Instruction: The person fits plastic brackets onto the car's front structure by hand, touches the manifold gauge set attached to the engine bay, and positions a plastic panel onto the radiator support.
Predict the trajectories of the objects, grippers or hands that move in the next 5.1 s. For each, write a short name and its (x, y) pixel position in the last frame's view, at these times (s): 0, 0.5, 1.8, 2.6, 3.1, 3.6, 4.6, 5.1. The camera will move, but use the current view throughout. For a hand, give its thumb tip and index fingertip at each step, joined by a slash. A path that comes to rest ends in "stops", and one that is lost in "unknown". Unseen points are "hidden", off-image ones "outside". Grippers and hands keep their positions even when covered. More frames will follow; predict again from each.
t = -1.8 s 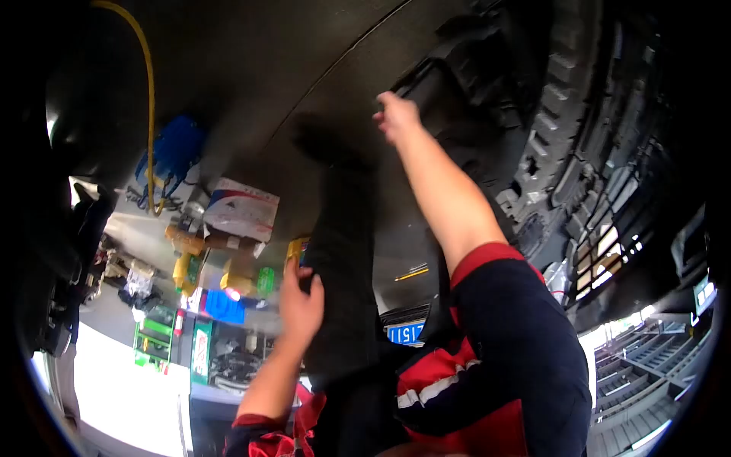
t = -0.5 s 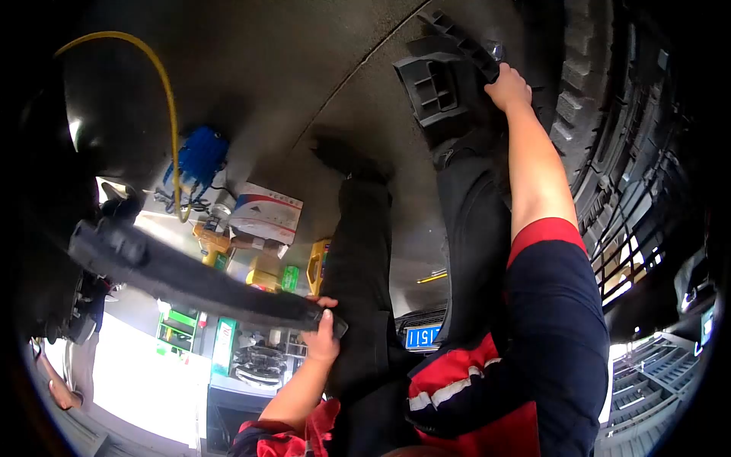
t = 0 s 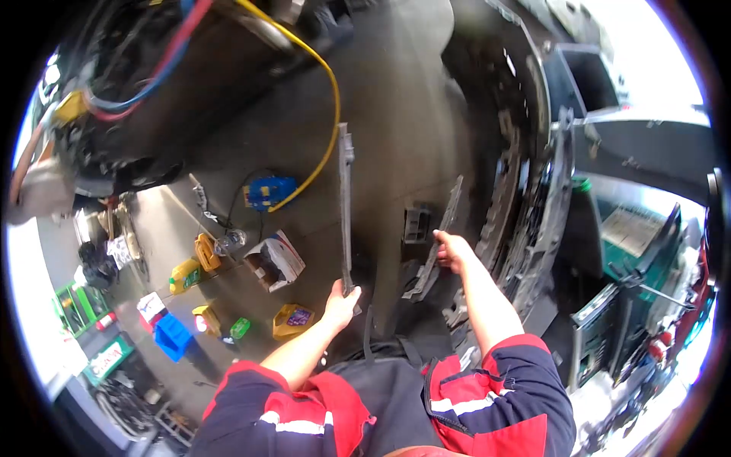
long black plastic air deflector panel: (346, 211) (109, 252) hidden hidden hidden (54, 124) (77, 122) (91, 99)
ribbed black plastic bracket: (440, 240) (312, 218) (60, 94) (88, 43) (141, 28) outside outside (214, 7)
left hand: (356, 289)/(350, 284) (214, 379)/(226, 358) unknown
right hand: (436, 230)/(437, 244) (301, 191)/(312, 214) (141, 38)/(151, 66) (97, 83)/(129, 26) (122, 68)/(145, 18) (190, 7)/outside (206, 17)/outside (207, 19)/outside

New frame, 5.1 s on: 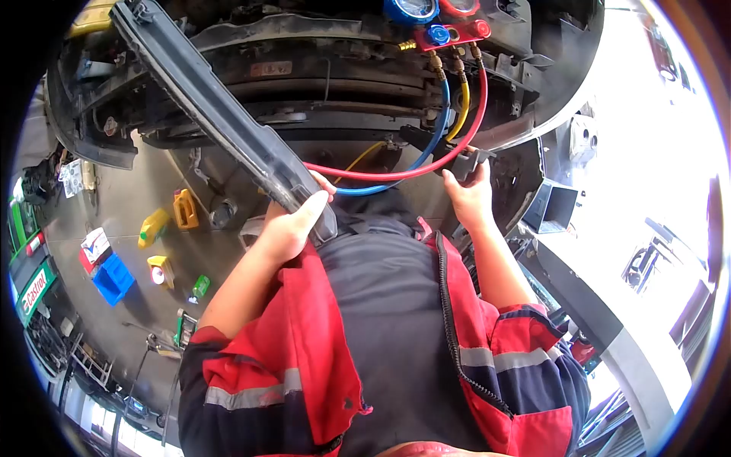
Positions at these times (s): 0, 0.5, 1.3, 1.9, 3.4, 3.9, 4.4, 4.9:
long black plastic air deflector panel: (223, 120) (213, 141) (223, 140) (211, 153) (215, 155) stops
ribbed black plastic bracket: (451, 157) (434, 144) (430, 147) (430, 144) (424, 132) (421, 131) (427, 136) (427, 135)
left hand: (321, 196)/(330, 189) (320, 201)/(325, 192) (324, 208)/(325, 189) (331, 210)/(329, 186) (324, 206)/(326, 182) (323, 205)/(326, 180) (319, 208)/(319, 182) (319, 204)/(319, 178)
right hand: (444, 173)/(466, 149) (435, 164)/(450, 148) (424, 167)/(442, 152) (424, 165)/(441, 150) (421, 146)/(437, 134) (421, 145)/(440, 137) (431, 149)/(449, 145) (430, 149)/(441, 137)

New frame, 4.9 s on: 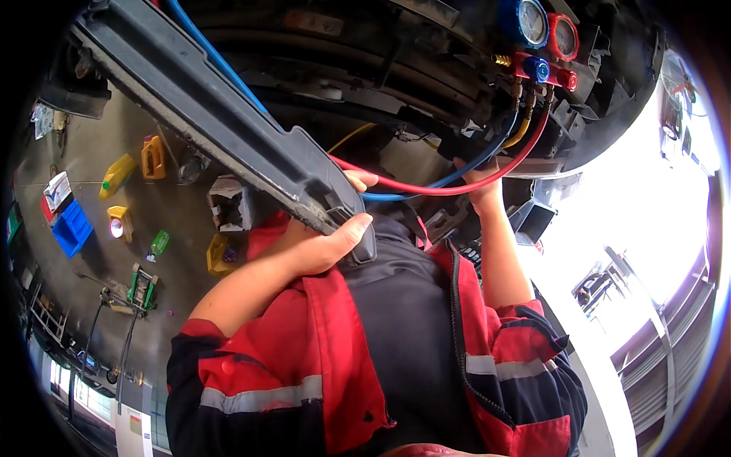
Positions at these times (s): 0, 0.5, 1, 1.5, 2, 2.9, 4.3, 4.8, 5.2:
long black plastic air deflector panel: (226, 128) (223, 130) (228, 126) (235, 119) (242, 107) (394, 141) (485, 228) (483, 195) (473, 186)
ribbed black plastic bracket: (457, 144) (458, 145) (458, 146) (460, 144) (474, 159) (539, 242) (528, 260) (520, 258) (508, 239)
left hand: (360, 221)/(362, 187) (356, 222)/(359, 188) (360, 218)/(363, 185) (366, 214)/(369, 183) (367, 216)/(370, 188) (343, 323)/(354, 298) (469, 244)/(464, 245) (481, 204)/(473, 189) (470, 205)/(468, 184)
right hand: (457, 161)/(469, 150) (457, 161)/(473, 156) (456, 159)/(471, 151) (457, 159)/(466, 154) (470, 174)/(481, 162) (547, 247)/(560, 230) (519, 270)/(533, 251) (513, 269)/(524, 249) (502, 251)/(512, 227)

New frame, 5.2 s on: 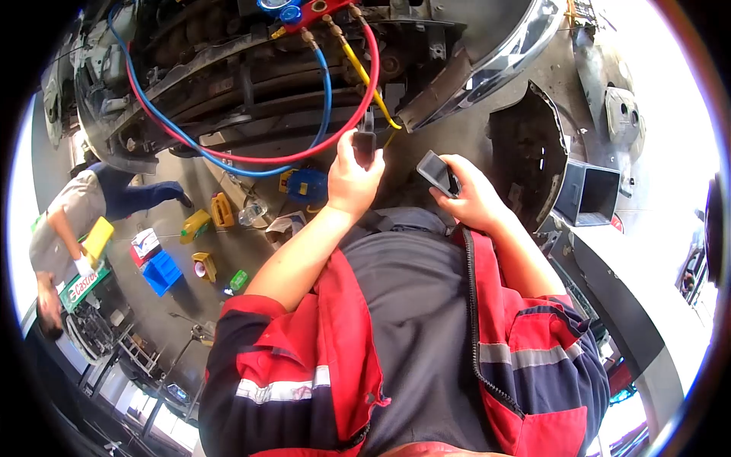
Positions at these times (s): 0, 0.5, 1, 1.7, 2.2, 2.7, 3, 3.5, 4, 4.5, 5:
long black plastic air deflector panel: (365, 134) (357, 137) (367, 129) (376, 118) (344, 99) (346, 99) (343, 100) (347, 101) (362, 108) stops
ribbed black plastic bracket: (439, 175) (393, 110) (398, 86) (411, 86) (419, 66) (422, 63) stops
left hand: (379, 154)/(356, 134) (372, 162)/(350, 138) (375, 141)/(353, 128) (381, 133)/(358, 117) (354, 113)/(331, 99) (352, 109)/(336, 109) (347, 108)/(327, 109) (355, 109)/(339, 113) (366, 112)/(353, 112) (371, 108)/(352, 109) (373, 111)/(347, 96)
right hand: (436, 192)/(437, 158) (398, 126)/(378, 99) (406, 89)/(370, 80) (423, 89)/(367, 76) (427, 58)/(370, 45) (427, 50)/(367, 46) (426, 52)/(368, 47) (427, 53)/(369, 46) (424, 56)/(372, 49) stops

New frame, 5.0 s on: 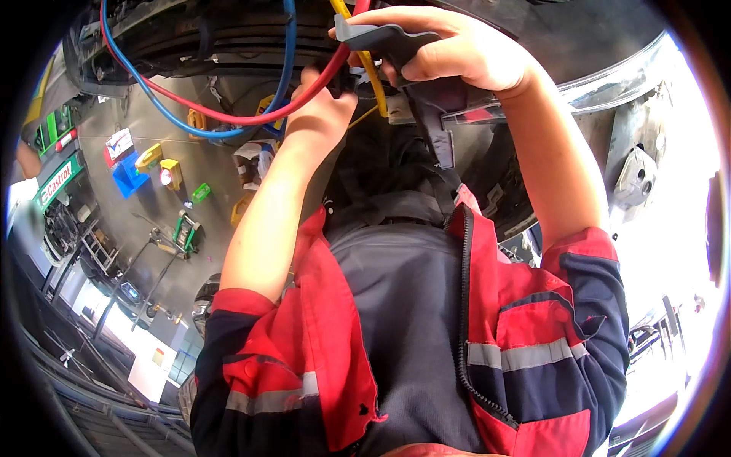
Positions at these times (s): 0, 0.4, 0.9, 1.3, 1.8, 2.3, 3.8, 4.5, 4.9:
long black plastic air deflector panel: (342, 81) (346, 79) (345, 81) (344, 84) (345, 83) (320, 79) (345, 81) (355, 80) (355, 76)
left hand: (347, 94)/(323, 64) (356, 89)/(336, 59) (354, 91)/(334, 65) (350, 93)/(327, 70) (348, 94)/(326, 71) (324, 89)/(295, 77) (353, 85)/(331, 73) (361, 84)/(349, 58) (365, 82)/(358, 62)

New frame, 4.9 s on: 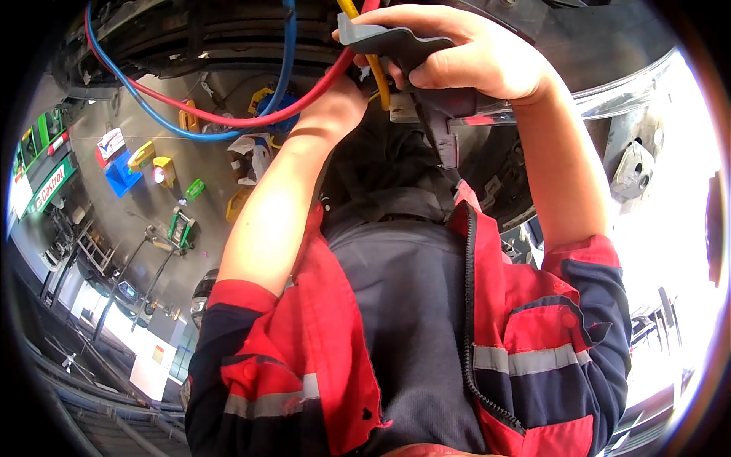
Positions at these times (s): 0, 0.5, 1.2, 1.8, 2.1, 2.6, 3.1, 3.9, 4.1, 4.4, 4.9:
ribbed black plastic bracket: (425, 87) (425, 87) (447, 106) (453, 143) (350, 108) (374, 192) (382, 195) (374, 247) (382, 269) (407, 293) (384, 230)
left hand: (365, 80)/(358, 58) (362, 82)/(356, 62) (351, 83)/(338, 71) (362, 89)/(340, 85) (346, 91)/(333, 87) (352, 89)/(350, 95) (359, 90)/(360, 98) (365, 97)/(347, 104) (350, 152)/(337, 139) (289, 198)/(283, 182) (313, 234)/(307, 213)
right hand: (418, 76)/(350, 37) (424, 76)/(356, 30) (439, 83)/(360, 45) (413, 106)/(405, 102) (353, 155)/(354, 109) (327, 232)/(337, 199) (345, 218)/(352, 191) (374, 260)/(387, 228) (380, 278)/(393, 251) (396, 301)/(405, 271) (382, 225)/(391, 167)

